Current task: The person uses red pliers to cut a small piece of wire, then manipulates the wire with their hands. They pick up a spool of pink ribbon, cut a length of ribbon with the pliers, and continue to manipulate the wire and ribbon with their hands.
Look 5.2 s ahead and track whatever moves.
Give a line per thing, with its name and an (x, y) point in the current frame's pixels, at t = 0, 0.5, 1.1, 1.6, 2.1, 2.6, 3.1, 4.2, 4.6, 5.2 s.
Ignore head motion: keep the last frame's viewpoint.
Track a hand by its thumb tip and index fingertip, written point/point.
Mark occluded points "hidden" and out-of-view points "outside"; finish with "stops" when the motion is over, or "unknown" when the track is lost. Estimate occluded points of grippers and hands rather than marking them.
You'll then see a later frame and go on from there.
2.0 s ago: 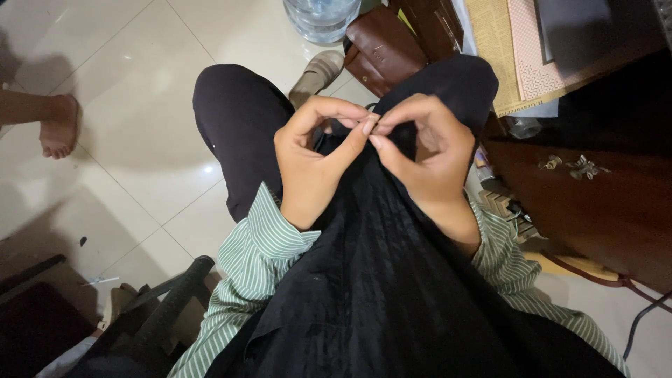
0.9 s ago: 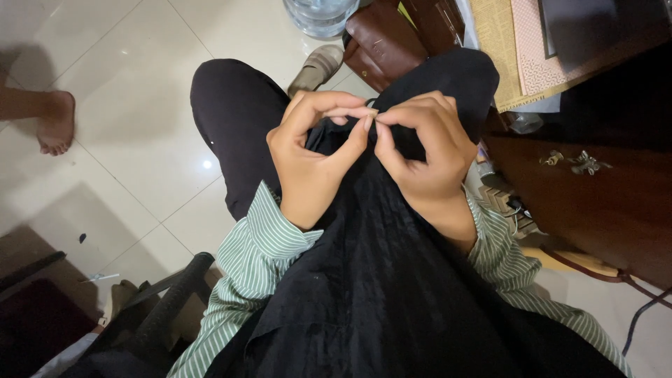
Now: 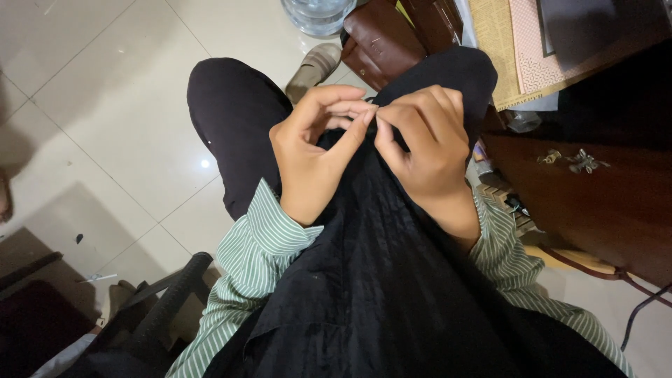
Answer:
small piece of thin wire: (376, 109) (379, 113) (379, 110) (379, 110) (379, 121) (388, 146) (384, 136) (382, 128) (380, 130) (386, 122)
left hand: (372, 112)/(362, 91) (376, 114)/(364, 95) (376, 111)/(359, 86) (379, 111)/(361, 83) (373, 126)/(367, 110) (380, 144)/(382, 141) (380, 133)/(382, 135) (375, 125)/(373, 131) (375, 126)/(376, 131) (381, 123)/(382, 128)
right hand: (387, 104)/(379, 116) (384, 115)/(386, 114) (384, 108)/(383, 116) (388, 100)/(385, 109) (381, 118)/(385, 124) (393, 146)/(399, 141) (389, 135)/(393, 135) (393, 131)/(388, 122) (388, 123)/(391, 129) (392, 115)/(394, 118)

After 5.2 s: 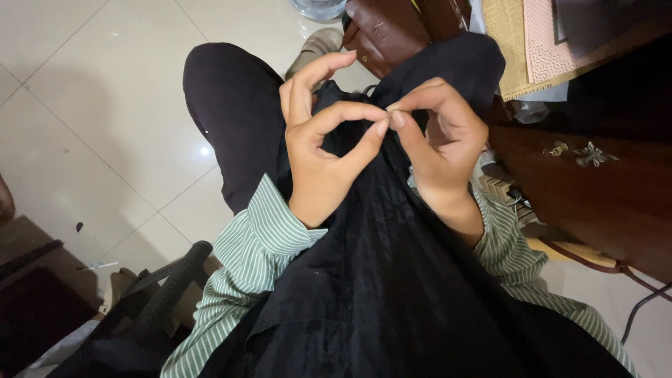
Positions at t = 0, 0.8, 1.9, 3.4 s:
small piece of thin wire: (390, 114) (472, 77) hidden hidden
left hand: (384, 116)/(385, 121) (467, 73)/(472, 66) (467, 146)/(466, 148) (366, 45)/(367, 48)
right hand: (397, 107)/(399, 111) (473, 84)/(471, 79) unknown

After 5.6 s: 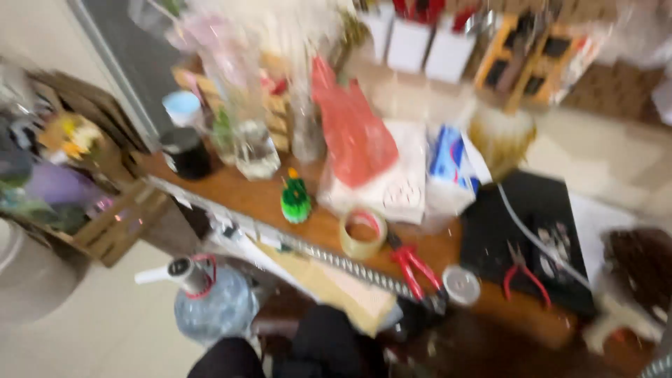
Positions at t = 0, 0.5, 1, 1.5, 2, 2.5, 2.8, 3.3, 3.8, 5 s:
large red-handled cutting pliers: (407, 260) (407, 260) (407, 260) (407, 260) (407, 260) (407, 260) (407, 260) (407, 260) (407, 260) (327, 339)
white spool of shiny pink ribbon: hidden hidden hidden outside outside outside outside (296, 304) (303, 278) (260, 277)
right hand: (440, 89)/(446, 80) (230, 316)/(220, 279) outside outside outside outside outside (355, 314)/(353, 316) (376, 289)/(378, 289) (323, 357)/(324, 333)

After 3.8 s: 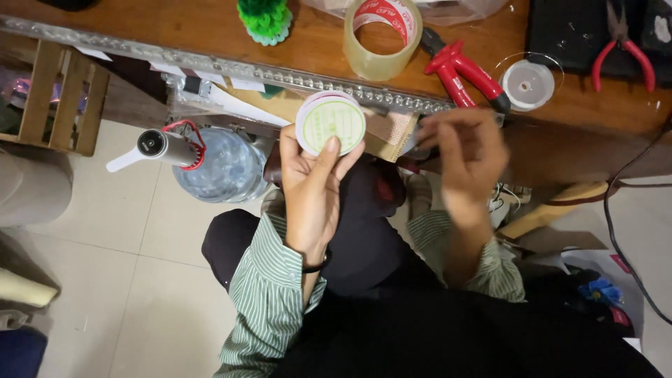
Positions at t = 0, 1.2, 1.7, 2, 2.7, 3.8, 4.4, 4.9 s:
large red-handled cutting pliers: (452, 65) (377, 191) (371, 185) (370, 182) (381, 163) hidden hidden (402, 188)
white spool of shiny pink ribbon: (331, 124) (268, 134) (273, 136) (276, 137) (292, 134) (214, 226) (224, 287) (282, 257)
left hand: (331, 138)/(314, 127) (268, 152)/(273, 123) (271, 152)/(281, 133) (275, 153)/(280, 129) (280, 147)/(275, 114) (217, 235)/(202, 219) (234, 305)/(223, 271) (285, 276)/(263, 243)
right hand: (446, 118)/(445, 119) (378, 214)/(371, 185) (374, 207)/(366, 181) (368, 204)/(361, 178) (376, 186)/(370, 158) unknown

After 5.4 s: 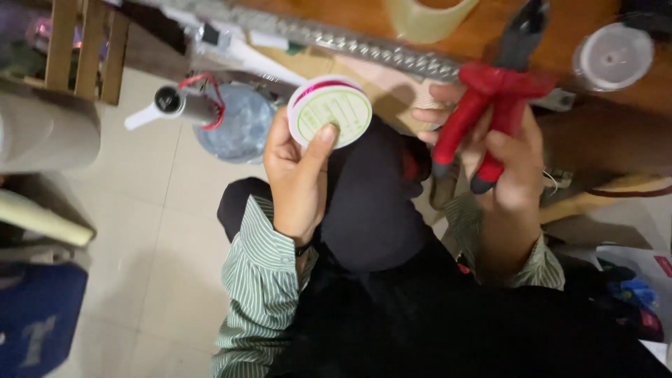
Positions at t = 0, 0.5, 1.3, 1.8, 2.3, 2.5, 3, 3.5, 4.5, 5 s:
large red-handled cutting pliers: (502, 97) (488, 111) (497, 105) (505, 107) (505, 109) (506, 108) (505, 104) (511, 95) (536, 92) (532, 73)
white spool of shiny pink ribbon: (330, 112) (426, 42) (469, 67) (484, 77) (479, 76) (470, 76) (465, 77) (457, 71) (428, 2) (413, 18)
left hand: (330, 130)/(315, 101) (425, 58)/(415, 33) (467, 83)/(466, 68) (475, 88)/(486, 80) (469, 86)/(478, 86) (464, 85)/(472, 81) (456, 86)/(463, 86) (450, 77)/(456, 70) (424, 19)/outside (413, 33)/(398, 24)
right hand: (490, 134)/(465, 78) (485, 140)/(485, 107) (491, 125)/(489, 108) (491, 123)/(493, 105) (492, 123)/(497, 123) (493, 124)/(495, 109) (491, 121)/(493, 104) (497, 111)/(490, 101) (529, 111)/(509, 113) (552, 83)/(488, 72)

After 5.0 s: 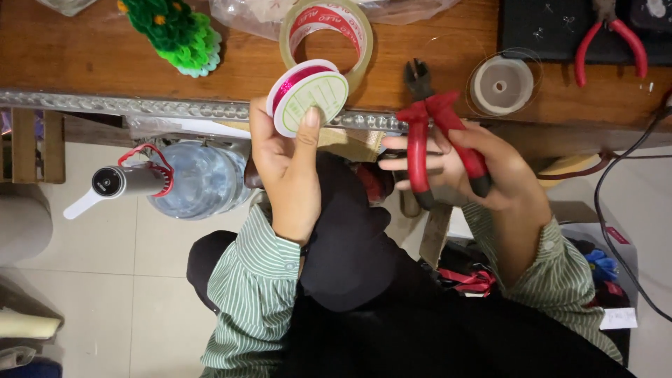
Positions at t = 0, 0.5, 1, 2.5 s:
large red-handled cutting pliers: (434, 121) (400, 123) (386, 118) (372, 160)
white spool of shiny pink ribbon: (308, 98) (304, 102) (300, 105) (227, 128)
left hand: (310, 112)/(296, 104) (309, 115)/(293, 107) (304, 118)/(288, 115) (235, 142)/(190, 129)
right hand: (449, 132)/(399, 120) (416, 130)/(377, 132) (397, 136)/(348, 110) (364, 198)/(357, 204)

